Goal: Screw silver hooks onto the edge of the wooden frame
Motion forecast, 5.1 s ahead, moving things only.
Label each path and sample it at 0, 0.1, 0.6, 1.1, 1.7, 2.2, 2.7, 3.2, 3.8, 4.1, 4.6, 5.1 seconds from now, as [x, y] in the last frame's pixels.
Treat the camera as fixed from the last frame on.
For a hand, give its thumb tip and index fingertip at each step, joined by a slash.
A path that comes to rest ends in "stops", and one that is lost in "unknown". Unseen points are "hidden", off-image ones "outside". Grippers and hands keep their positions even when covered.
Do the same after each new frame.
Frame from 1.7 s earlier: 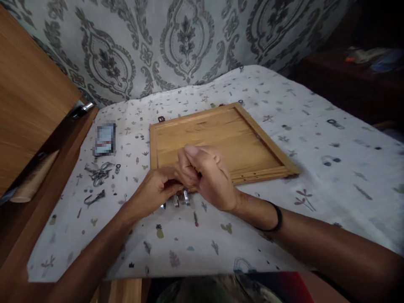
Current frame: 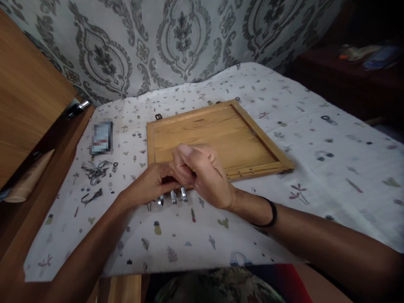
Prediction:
left hand: [190, 183]/[181, 190] [189, 183]/[180, 189] [187, 178]/[183, 186] [187, 179]/[182, 187] [186, 179]/[181, 185] [181, 177]/[181, 187] [155, 164]/[162, 165] [92, 164]/[98, 161] [106, 173]/[112, 172] [109, 173]/[115, 175] [106, 168]/[111, 170] [130, 172]/[128, 175]
right hand: [178, 137]/[197, 177] [178, 139]/[197, 177] [177, 139]/[197, 178] [175, 141]/[199, 179] [175, 143]/[197, 180] [173, 143]/[197, 180] [172, 143]/[194, 180] [162, 143]/[192, 178] [163, 143]/[192, 178] [167, 144]/[193, 178] [169, 145]/[195, 179] [174, 144]/[195, 181]

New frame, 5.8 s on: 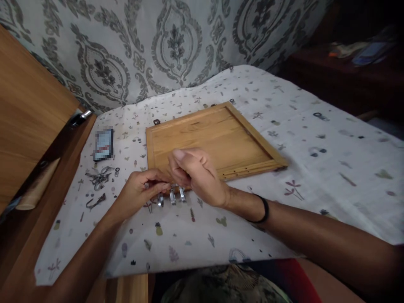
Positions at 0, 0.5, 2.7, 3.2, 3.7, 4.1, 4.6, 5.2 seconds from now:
left hand: [169, 185]/[170, 187] [179, 184]/[180, 189] unknown

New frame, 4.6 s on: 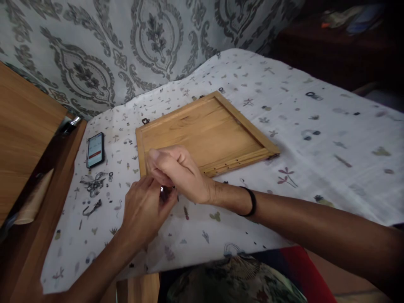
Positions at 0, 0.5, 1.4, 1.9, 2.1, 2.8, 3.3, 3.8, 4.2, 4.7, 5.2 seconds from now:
left hand: [170, 187]/[167, 189] [172, 191]/[172, 190] [175, 194]/[178, 188] [173, 191]/[178, 191] [171, 192]/[177, 192] [171, 187]/[171, 189] [171, 186]/[173, 191] [171, 186]/[170, 188] [174, 204]/[176, 194] [179, 200]/[177, 194] [177, 201]/[180, 195]

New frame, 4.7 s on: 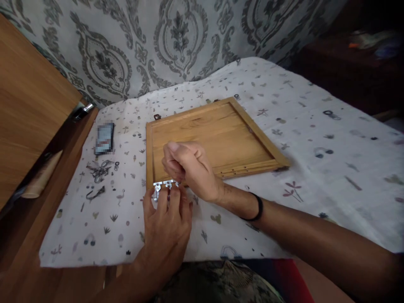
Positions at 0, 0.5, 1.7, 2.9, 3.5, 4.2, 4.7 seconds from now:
left hand: [184, 197]/[181, 190] [181, 197]/[184, 192] [175, 188]/[177, 187] [178, 194]/[174, 184] [178, 197]/[182, 189] stops

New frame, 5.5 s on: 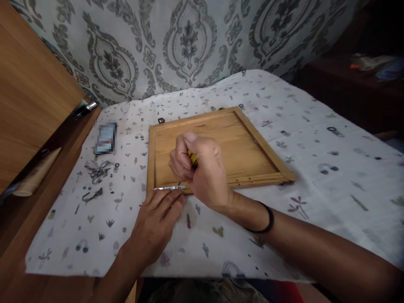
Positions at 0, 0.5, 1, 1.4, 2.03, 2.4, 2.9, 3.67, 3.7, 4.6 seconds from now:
yellow and black screwdriver: [192, 159] [186, 158] [175, 159] [172, 158] [171, 160] [170, 161] [172, 162] [178, 158] [178, 157] [172, 163]
right hand: [181, 122]/[196, 170] [168, 128]/[190, 169] [159, 122]/[181, 167] [169, 134]/[157, 157] [157, 156]/[162, 152] [155, 161]/[160, 155] [161, 158]/[157, 160] [156, 163]/[178, 159] [156, 163]/[178, 159] [153, 175]/[182, 175]

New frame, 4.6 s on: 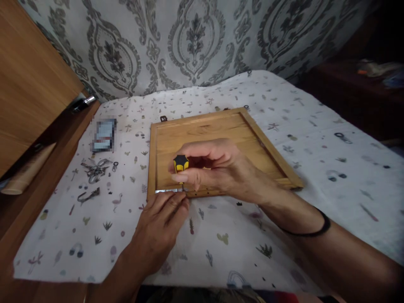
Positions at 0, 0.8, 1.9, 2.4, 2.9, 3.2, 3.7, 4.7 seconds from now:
right hand: [161, 182]/[191, 181] [163, 176]/[195, 169] [167, 170]/[189, 167] [163, 171]/[187, 166] [164, 173]/[189, 167] [169, 172]/[171, 171] [170, 170]/[171, 167] [170, 169]/[171, 169]

